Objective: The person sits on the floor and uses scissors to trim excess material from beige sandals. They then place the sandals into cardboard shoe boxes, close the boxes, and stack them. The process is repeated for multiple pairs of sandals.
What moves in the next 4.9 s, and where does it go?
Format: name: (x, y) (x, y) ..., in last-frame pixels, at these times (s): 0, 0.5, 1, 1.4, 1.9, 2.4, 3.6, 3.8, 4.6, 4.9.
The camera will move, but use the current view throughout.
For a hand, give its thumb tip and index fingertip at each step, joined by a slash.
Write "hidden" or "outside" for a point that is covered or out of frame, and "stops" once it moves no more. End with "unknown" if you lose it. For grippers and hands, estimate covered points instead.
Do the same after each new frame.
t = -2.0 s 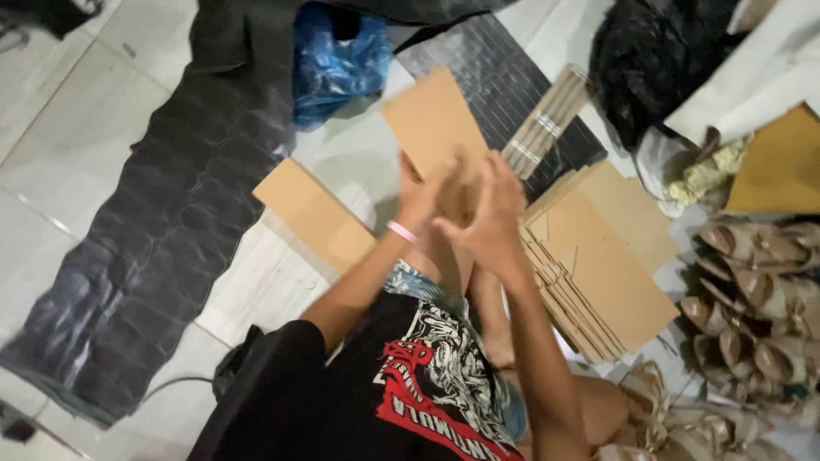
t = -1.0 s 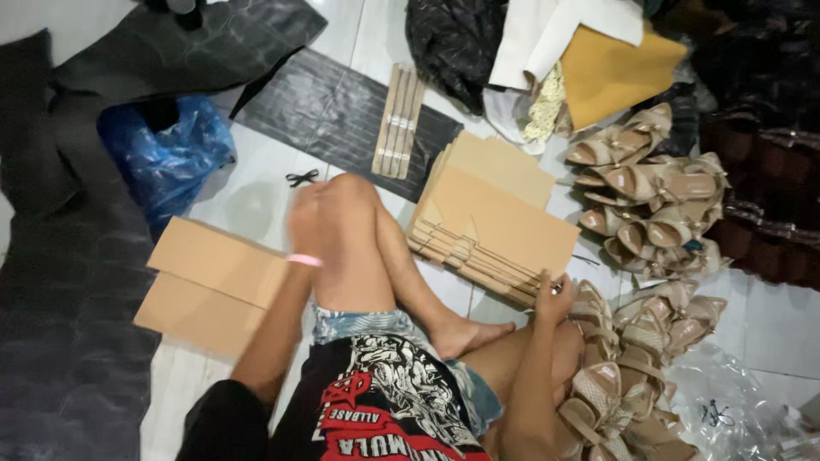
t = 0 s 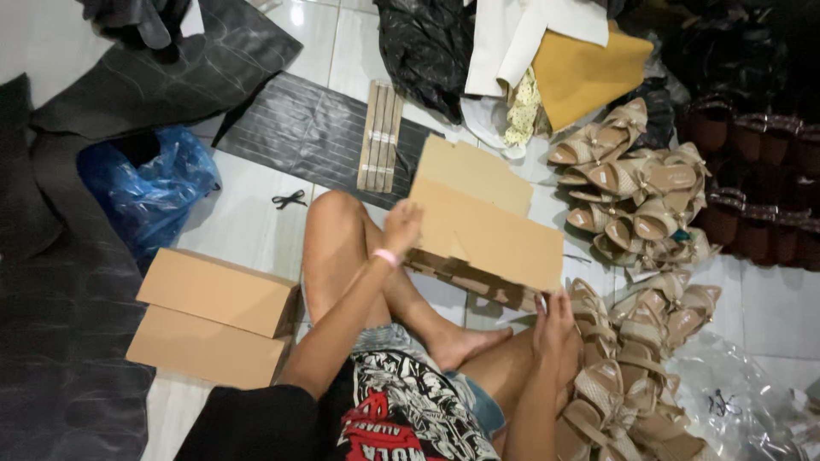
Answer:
flat cardboard box blanks: (484, 218) (329, 122) stops
fold-up cardboard shoe box with lid: hidden (477, 232) (490, 237) (474, 245) (494, 246) (501, 246) (529, 255) (533, 257) (559, 253) (559, 253)
beige woven sandal: hidden hidden hidden hidden hidden hidden hidden hidden (568, 386) (473, 331)
beige woven sandal: hidden hidden hidden hidden hidden hidden hidden hidden (570, 407) (478, 364)
left hand: (422, 199)/(416, 194) (346, 184)/(340, 167) (448, 251)/(464, 249) (434, 208)/(421, 184) (435, 232)/(454, 211) (438, 236)/(454, 215) (462, 177)/(456, 174) (459, 169)/(448, 183) (437, 337)/(444, 307) (483, 337)/(478, 308)
right hand: (559, 288)/(556, 278) (536, 279)/(538, 269) (476, 295)/(489, 276) (491, 286)/(502, 284) (508, 246)/(516, 251) (504, 285)/(511, 272) (499, 299)/(515, 273) (500, 317)/(527, 298) (565, 435)/(587, 411) (468, 395)/(504, 355)

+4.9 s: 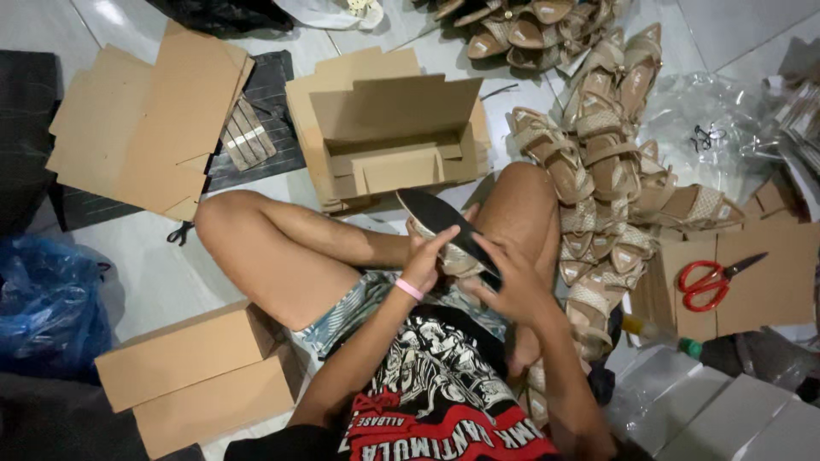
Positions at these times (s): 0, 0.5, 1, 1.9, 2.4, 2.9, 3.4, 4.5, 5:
beige woven sandal: (442, 230) (451, 228) (364, 172) (359, 140) (376, 131) (373, 106) (360, 104) (367, 118) (393, 155)
beige woven sandal: (464, 256) (498, 276) (476, 238) (470, 208) (470, 184) (455, 179) (452, 180) (463, 176) (476, 183)
left hand: (455, 229)/(439, 204) (443, 226)/(424, 196) (336, 174)/(364, 139) (320, 145)/(330, 91) (372, 186)/(348, 122) (414, 172)/(350, 110) (409, 177)/(333, 109) (415, 184)/(339, 115) (333, 149)/(340, 127)
right hand: (469, 289)/(480, 235) (526, 309)/(521, 264) (537, 261)/(520, 232) (530, 204)/(529, 193) (517, 200)/(502, 188) (489, 213)/(472, 212) (492, 213)/(471, 215) (501, 201)/(489, 205) (535, 185)/(521, 174)

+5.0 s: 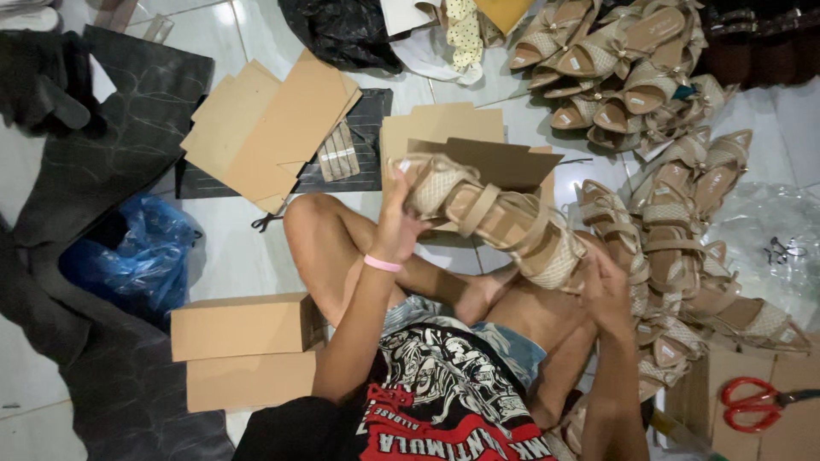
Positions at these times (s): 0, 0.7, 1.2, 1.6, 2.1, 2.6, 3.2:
beige woven sandal: (461, 199) (463, 211) (459, 212) (462, 212) (465, 211) (455, 196) (510, 233)
beige woven sandal: (532, 239) (588, 273) (562, 275) (548, 275) (542, 278) (569, 254) (696, 225)
left hand: (411, 182)/(420, 163) (414, 204)/(416, 182) (370, 223)/(368, 217) (409, 217)/(414, 209) (420, 204)/(423, 194) (416, 172)/(416, 155) (425, 200)/(427, 182)
right hand: (590, 256)/(578, 242) (653, 303)/(637, 290) (623, 295)/(610, 285) (610, 290)/(598, 281) (600, 295)/(590, 284) (619, 281)/(604, 279) (643, 299)/(649, 255)

